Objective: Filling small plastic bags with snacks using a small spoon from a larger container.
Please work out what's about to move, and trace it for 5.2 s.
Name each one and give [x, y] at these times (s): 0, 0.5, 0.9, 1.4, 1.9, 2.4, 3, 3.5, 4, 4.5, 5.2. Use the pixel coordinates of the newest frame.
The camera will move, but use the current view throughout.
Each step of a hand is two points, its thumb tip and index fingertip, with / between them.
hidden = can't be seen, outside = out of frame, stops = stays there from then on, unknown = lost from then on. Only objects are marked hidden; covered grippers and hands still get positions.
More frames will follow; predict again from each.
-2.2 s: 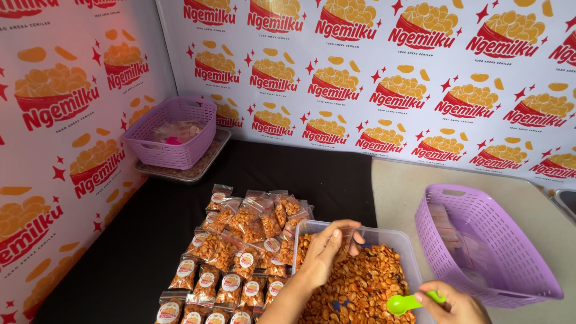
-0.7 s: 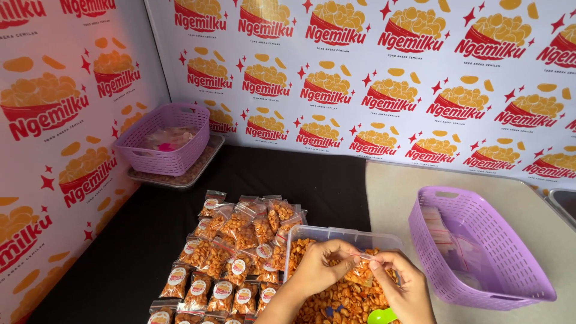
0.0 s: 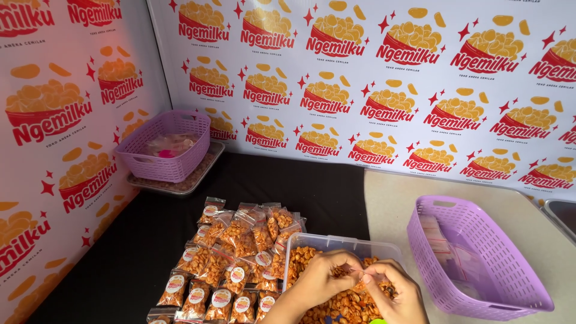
small clear zip bag: [361, 281] [365, 275] [363, 270] [332, 240] [260, 215] stops
small clear zip bag: hidden hidden hidden hidden hidden [458, 271] [452, 250] [381, 276] [376, 288] [377, 286] [376, 301]
left hand: [358, 280]/[360, 273] [358, 267]/[355, 264] [352, 261]/[355, 261] [329, 238]/[329, 236] [278, 229]/[272, 218] [303, 229]/[303, 215] [370, 269]/[368, 257] [364, 277]/[374, 274] [373, 291]/[372, 289] [374, 290]/[388, 287] [376, 298]/[383, 304]
right hand: [367, 282]/[367, 278] [375, 276]/[376, 275] [378, 275]/[379, 275] [399, 267]/[399, 252] [465, 286]/[457, 290] [462, 293]/[455, 295] [462, 262]/[465, 257] [391, 282]/[400, 265] [389, 293]/[381, 290] [384, 293]/[379, 285] [383, 316]/[384, 311]

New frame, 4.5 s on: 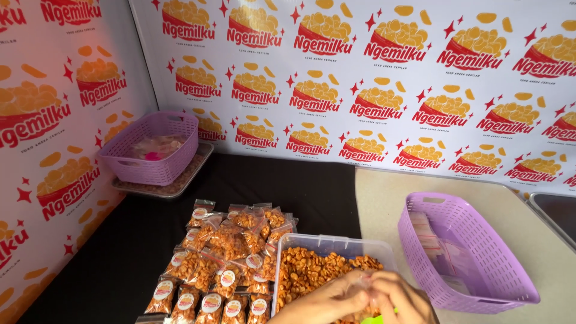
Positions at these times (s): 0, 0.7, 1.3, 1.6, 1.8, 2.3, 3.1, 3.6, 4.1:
green plastic spoon: [375, 319] [375, 319] [374, 323] [343, 271] [324, 261] [328, 250] [335, 256] [312, 258] [332, 264]
small clear zip bag: [367, 286] [367, 301] [306, 240] [305, 242] [300, 238] [299, 238] [325, 261] [319, 263] [300, 241]
left hand: [364, 292]/[378, 287] [366, 298]/[374, 304] [300, 233]/[318, 226] [310, 245]/[310, 227] [307, 244]/[307, 228] [308, 243]/[306, 227] [340, 275]/[333, 249] [336, 270]/[330, 255] [307, 243]/[304, 231]
right hand: [375, 293]/[369, 285] [374, 315]/[376, 310] outside/[380, 312] [353, 280]/[347, 277] [331, 268]/[326, 265] [332, 260]/[329, 253] [347, 259]/[339, 254] [350, 256]/[332, 257] [348, 262]/[342, 262]

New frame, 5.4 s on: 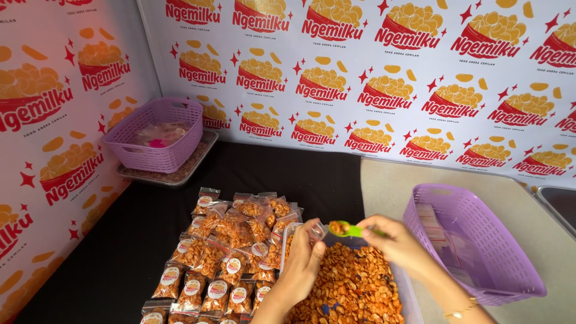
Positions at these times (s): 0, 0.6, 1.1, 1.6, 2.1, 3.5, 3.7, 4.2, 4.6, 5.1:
green plastic spoon: [354, 230] [344, 252] [332, 249] [335, 260] [314, 297] [338, 245] [336, 242] [342, 295] [316, 321] outside
small clear zip bag: [316, 234] [331, 255] [325, 256] [301, 228] [310, 232] [328, 252] [326, 251] [312, 235] [318, 239] [321, 242]
left hand: [320, 240]/[318, 222] [343, 262]/[338, 242] [339, 258]/[336, 241] [309, 235]/[302, 216] [316, 243]/[307, 217] [339, 258]/[335, 237] [339, 258]/[330, 233] [320, 241]/[313, 222] [325, 246]/[319, 228] [327, 249]/[323, 230]
right hand: [363, 234]/[357, 229] [347, 256]/[339, 250] [355, 255]/[344, 252] [345, 257]/[339, 253] [317, 297]/[316, 305] [350, 245]/[340, 239] [359, 247]/[342, 237] [354, 291]/[343, 284] [325, 316]/[318, 318] [327, 318]/outside

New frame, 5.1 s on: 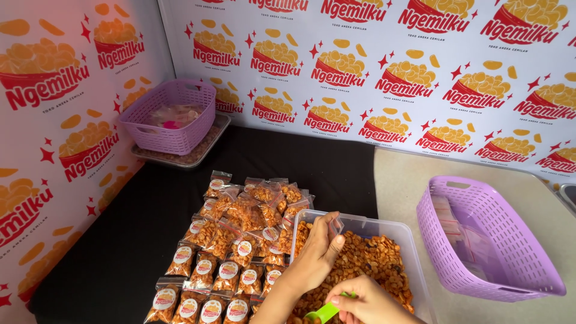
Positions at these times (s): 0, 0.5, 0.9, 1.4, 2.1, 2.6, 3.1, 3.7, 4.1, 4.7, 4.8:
green plastic spoon: [329, 310] [361, 273] [375, 227] [355, 226] [353, 238] [338, 304] [347, 291] [371, 230] [365, 221] [361, 231] [392, 228]
small clear zip bag: [335, 228] [336, 229] [344, 237] [340, 240] [340, 248] [328, 233] [330, 236] [336, 241] [337, 241] [333, 239] [332, 237]
left hand: [341, 235]/[337, 216] [343, 237]/[337, 217] [354, 246]/[348, 223] [358, 253]/[348, 222] [355, 253]/[353, 233] [347, 239]/[332, 228] [348, 241]/[337, 228] [351, 251]/[344, 233] [357, 254]/[344, 233] [356, 251]/[346, 231] [354, 247]/[345, 229]
right hand: [336, 303]/[330, 309] [380, 264]/[370, 265] [394, 225]/[384, 219] [384, 235]/[366, 222] [376, 235]/[366, 234] [348, 298]/[340, 297] [359, 281]/[352, 284] [386, 222]/[377, 219] [371, 225]/[368, 209] [385, 238]/[382, 229] [416, 241]/[411, 228]

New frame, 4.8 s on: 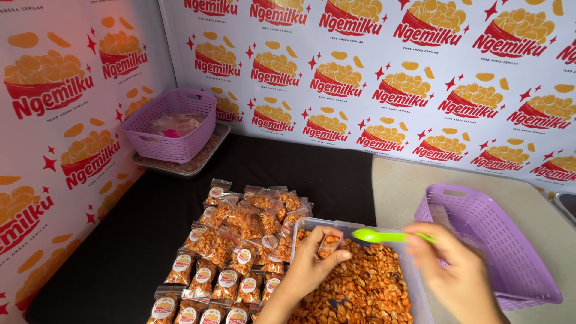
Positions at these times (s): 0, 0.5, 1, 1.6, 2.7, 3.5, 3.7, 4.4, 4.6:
green plastic spoon: [387, 237] [411, 314] stops
small clear zip bag: [329, 246] [343, 246] [383, 258] [374, 278] [384, 279] [387, 290] [386, 291] [385, 293] [385, 297]
left hand: [351, 256]/[342, 238] [351, 240]/[359, 239] [364, 233]/[399, 241] [365, 252]/[395, 246] [382, 268]/[375, 271] [386, 283]/[386, 280] [386, 285]/[386, 282] [384, 282]/[387, 279] [388, 286]/[387, 282]
right hand: [411, 249]/[406, 237] [424, 313]/[421, 303] [394, 296]/[397, 280] [389, 281]/[384, 269] [396, 280]/[394, 278] [396, 288]/[395, 286] [394, 291]/[394, 285] [398, 297]/[399, 290] [394, 300]/[398, 290]

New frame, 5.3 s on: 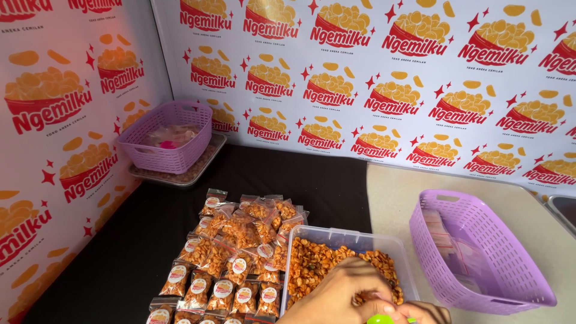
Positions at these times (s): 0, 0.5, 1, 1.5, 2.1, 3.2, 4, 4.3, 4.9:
small clear zip bag: [387, 307] [383, 302] [297, 217] [270, 205] hidden [264, 212] stops
small clear zip bag: hidden hidden hidden hidden [465, 265] [376, 290] [378, 312] [369, 309] [346, 286]
left hand: [389, 312]/[383, 306] [385, 294]/[379, 294] [295, 204]/[293, 205] [272, 204]/[266, 189] [314, 213]/[307, 202] [370, 301]/[362, 303] [365, 297]/[374, 304] [374, 320]/[384, 308] [348, 298]/[355, 283]

